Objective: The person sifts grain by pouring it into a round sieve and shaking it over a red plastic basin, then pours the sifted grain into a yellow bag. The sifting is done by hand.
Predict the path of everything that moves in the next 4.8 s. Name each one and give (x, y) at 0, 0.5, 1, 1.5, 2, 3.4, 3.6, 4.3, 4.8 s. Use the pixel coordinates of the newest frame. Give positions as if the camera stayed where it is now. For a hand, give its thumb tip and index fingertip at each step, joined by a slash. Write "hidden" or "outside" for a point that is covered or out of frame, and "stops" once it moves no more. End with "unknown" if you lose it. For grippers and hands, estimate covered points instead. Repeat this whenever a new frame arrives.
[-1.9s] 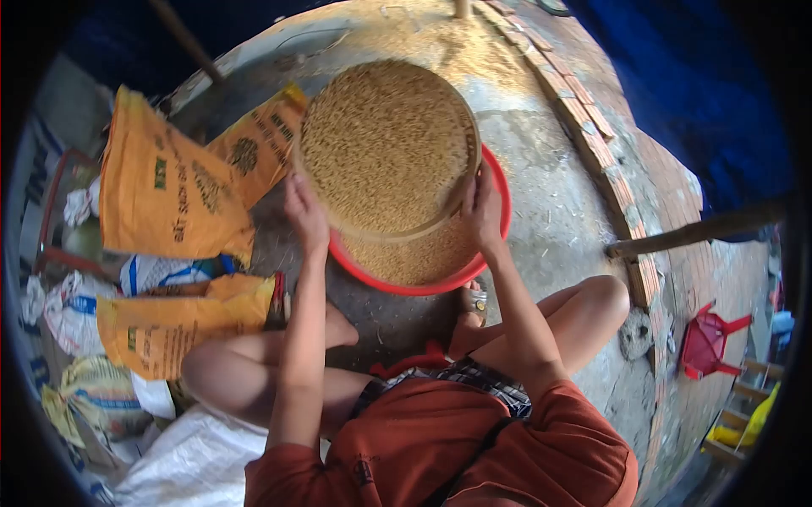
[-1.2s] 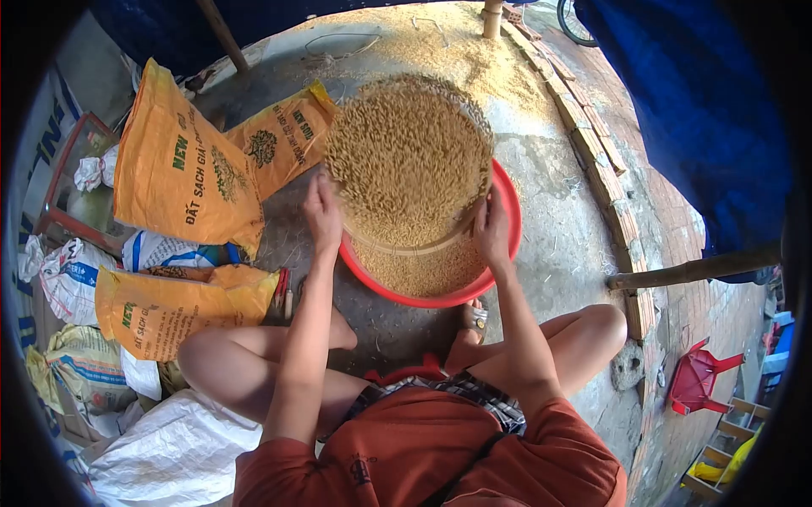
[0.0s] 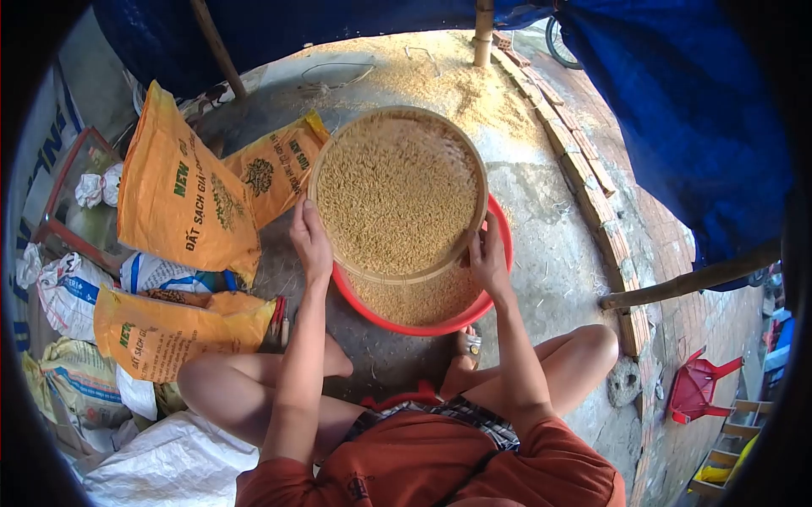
round woven sieve: (397, 195) (405, 241) (404, 260) (413, 268) (412, 251) (404, 250) (402, 223) (400, 213) (398, 245)
left hand: (312, 205)/(318, 193) (333, 231)/(337, 232) (340, 248)/(340, 249) (352, 256)/(353, 261) (352, 240)/(353, 240) (337, 240)/(340, 241) (324, 215)/(331, 215) (314, 212)/(321, 211) (328, 238)/(331, 241)
right hand: (476, 232)/(479, 213) (473, 251)/(476, 250) (463, 265)/(464, 264) (469, 273)/(469, 278) (472, 262)/(473, 266) (468, 254)/(468, 253) (475, 237)/(472, 230) (478, 232)/(472, 221) (462, 252)/(458, 249)

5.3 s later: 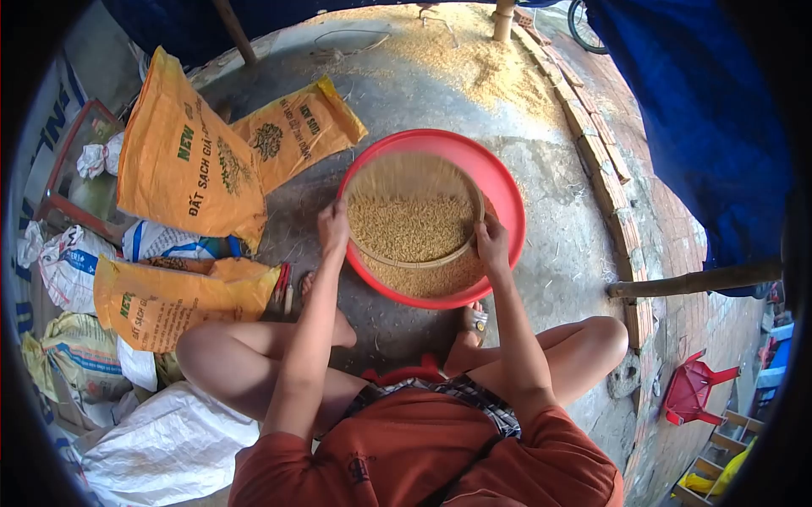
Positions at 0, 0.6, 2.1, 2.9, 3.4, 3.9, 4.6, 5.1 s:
round woven sieve: (412, 209) (413, 191) (413, 237) (425, 170) (422, 177) (412, 213) (412, 199) (412, 227)
left hand: (338, 200)/(342, 203) (335, 184)/(340, 180) (349, 218)/(351, 222) (336, 174)/(344, 178) (337, 172)/(345, 173) (342, 202)/(345, 202) (337, 187)/(341, 191) (347, 215)/(347, 222)
right hand: (479, 221)/(473, 214) (485, 208)/(483, 193) (466, 252)/(472, 255) (499, 212)/(506, 191) (498, 209)/(502, 192) (480, 226)/(479, 215) (480, 220)/(478, 210) (472, 238)/(474, 230)

